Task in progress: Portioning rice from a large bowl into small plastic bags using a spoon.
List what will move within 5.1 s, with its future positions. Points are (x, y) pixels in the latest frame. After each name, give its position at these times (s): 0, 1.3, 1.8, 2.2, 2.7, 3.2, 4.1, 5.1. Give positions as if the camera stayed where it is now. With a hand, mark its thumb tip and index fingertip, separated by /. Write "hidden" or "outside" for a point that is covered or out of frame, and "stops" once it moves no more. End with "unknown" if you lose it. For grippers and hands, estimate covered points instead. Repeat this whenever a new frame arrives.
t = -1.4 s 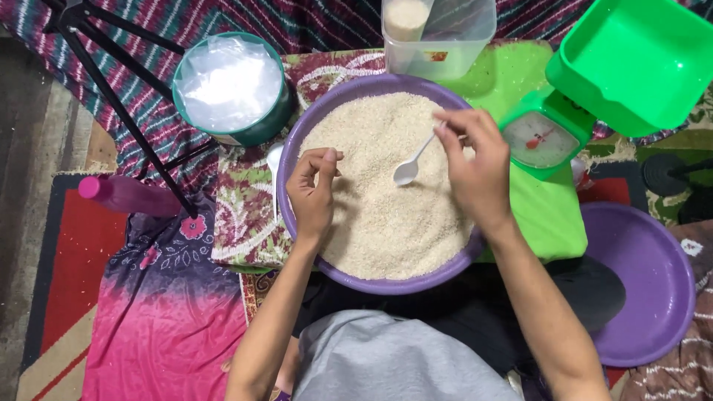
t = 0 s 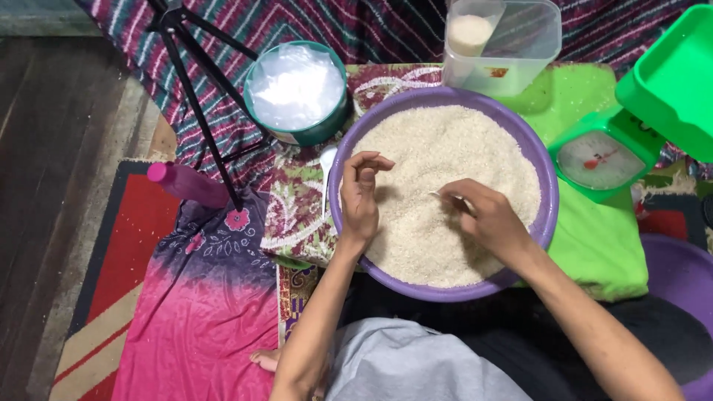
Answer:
small clear plastic bag: hidden hidden hidden (295, 100) (287, 84) (394, 113) (466, 142) (474, 178)
left hand: (369, 165)/(380, 153) (378, 153)/(372, 164) (288, 139)/(291, 104) (279, 122)/(286, 97) (289, 108)/(281, 92) (423, 147)/(389, 121) (485, 166)/(463, 140) (457, 158)/(464, 154)
right hand: (451, 201)/(440, 197) (410, 158)/(401, 168) (320, 121)/(312, 114) (312, 119)/(307, 120) (313, 91)/(307, 90) (420, 132)/(419, 125) (486, 159)/(483, 150) (481, 154)/(481, 150)

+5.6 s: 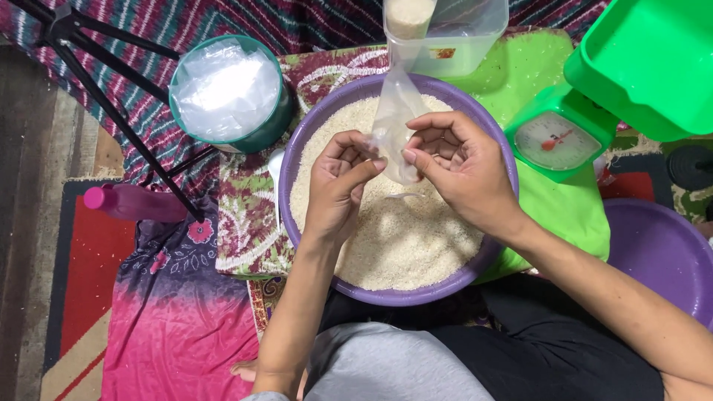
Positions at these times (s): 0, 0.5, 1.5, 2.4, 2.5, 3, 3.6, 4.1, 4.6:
small clear plastic bag: (398, 125) (380, 112) (374, 142) (404, 113) (407, 114) (406, 100) (413, 116) (414, 117) (405, 110)
left hand: (385, 163)/(368, 141) (388, 151)/(379, 138) (341, 145)/(348, 148) (357, 146)/(383, 138) (358, 132)/(385, 126) (375, 153)/(382, 117) (341, 161)/(385, 113) (394, 177)/(384, 120) (370, 137)/(385, 125)
right hand: (408, 152)/(412, 121) (404, 140)/(414, 122) (407, 147)/(397, 150) (400, 151)/(397, 145) (398, 159)/(394, 154) (391, 152)/(396, 137) (414, 138)/(414, 134) (412, 134)/(411, 131) (402, 148)/(405, 115)

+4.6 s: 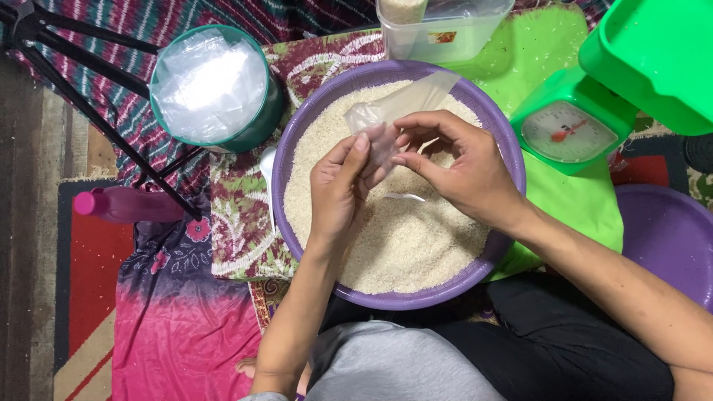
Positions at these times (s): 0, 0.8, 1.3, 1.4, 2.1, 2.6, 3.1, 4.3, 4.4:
small clear plastic bag: (397, 111) (404, 117) (387, 115) (389, 119) (390, 124) (386, 122) (405, 151) (403, 133) (403, 134)
left hand: (360, 142)/(376, 127) (359, 143)/(374, 127) (376, 157)/(356, 117) (382, 165)/(356, 118) (380, 168)/(352, 117) (386, 170)/(352, 117) (407, 204)/(376, 136) (398, 214)/(365, 126) (397, 217)/(366, 128)
right hand: (395, 155)/(397, 119) (400, 153)/(401, 129) (405, 165)/(394, 141) (413, 149)/(405, 142) (405, 166)/(405, 159) (407, 153)/(410, 143) (417, 132)/(418, 129) (430, 111)/(434, 110) (426, 114)/(431, 111)

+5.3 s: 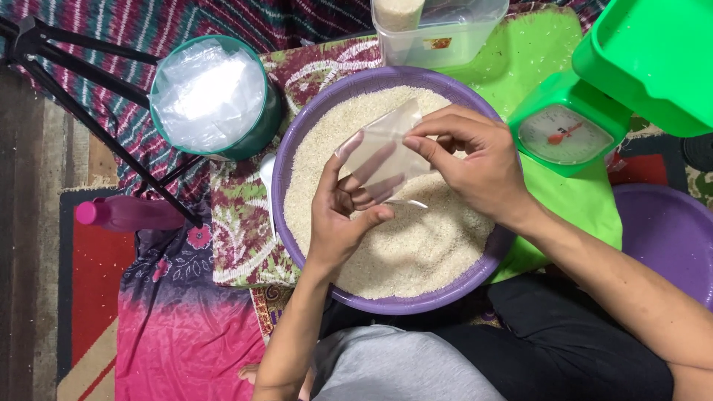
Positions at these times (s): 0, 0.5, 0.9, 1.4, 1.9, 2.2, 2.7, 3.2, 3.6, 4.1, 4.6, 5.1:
small clear plastic bag: (383, 149) (366, 145) (367, 143) (361, 140) (363, 141) (362, 140) (369, 151) (368, 149) (367, 144) (382, 157) (376, 161) (365, 176)
left hand: (400, 217)/(359, 133) (371, 231)/(338, 138) (364, 224)/(334, 139) (351, 225)/(320, 135) (356, 227)/(326, 139) (347, 226)/(323, 138) (375, 240)/(336, 148) (368, 238)/(329, 145) (358, 232)/(328, 143) (363, 251)/(343, 154) (374, 253)/(344, 159) (366, 211)/(352, 163)
right hand: (412, 139)/(412, 139) (410, 156)/(405, 146) (423, 146)/(424, 133) (414, 164)/(421, 136) (414, 165)/(410, 159) (415, 174)/(417, 150) (429, 163)/(424, 118) (430, 171)/(423, 114) (428, 150)/(427, 123) (414, 157)/(411, 153) (414, 171)/(401, 124) (400, 181)/(389, 127)

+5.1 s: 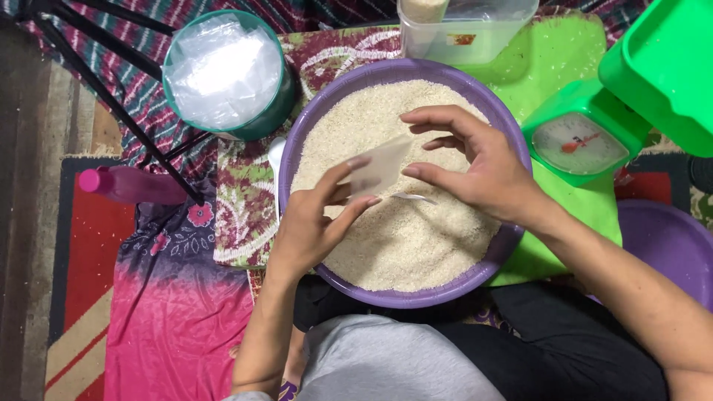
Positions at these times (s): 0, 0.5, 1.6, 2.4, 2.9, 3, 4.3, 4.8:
white plastic spoon: (413, 197) hidden hidden (413, 210) (417, 208) (423, 216) (480, 163) (474, 170)
small clear plastic bag: (377, 169) (351, 179) (359, 184) (318, 187) (319, 195) (320, 201) (329, 165) (339, 160)
left hand: (375, 204)/(364, 154) (372, 208)/(373, 188) (407, 187)/(332, 142) (362, 182)/(288, 162) (363, 184)/(284, 169) (363, 183)/(285, 172) (371, 161)/(291, 128) (384, 158)/(309, 122)
right hand: (412, 176)/(405, 120) (388, 200)/(378, 184) (395, 180)/(383, 169) (441, 240)/(422, 226) (435, 220)/(417, 215) (428, 224)/(410, 217) (490, 170)/(483, 156) (473, 164)/(466, 162)

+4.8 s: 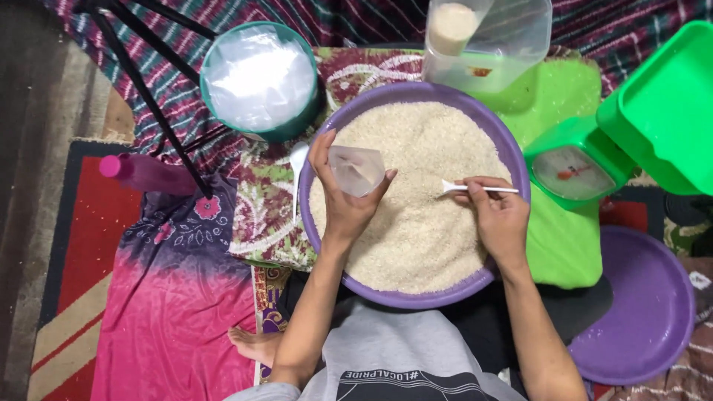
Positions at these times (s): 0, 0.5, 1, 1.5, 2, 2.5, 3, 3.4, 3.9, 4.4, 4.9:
small clear plastic bag: (356, 170) (360, 181) (362, 180) (363, 181) (362, 181) (365, 184) (367, 182) (366, 180) (367, 181) (370, 182) (373, 161)
left hand: (397, 171)/(332, 133) (399, 184)/(335, 143) (398, 184)/(337, 143) (398, 184)/(338, 145) (397, 183)/(336, 145) (400, 187)/(339, 149) (403, 186)/(340, 148) (401, 183)/(343, 149) (402, 184)/(343, 148) (405, 185)/(345, 149) (408, 174)/(346, 129)
right hand: (475, 183)/(468, 181) (488, 178)/(482, 175) (481, 179)/(477, 178) (475, 183)/(471, 182) (493, 178)/(489, 177) (479, 188)/(475, 189) (475, 182)/(469, 182) (484, 182)/(478, 182) (479, 184)/(474, 187) (476, 182)/(470, 185) (493, 178)/(487, 179)

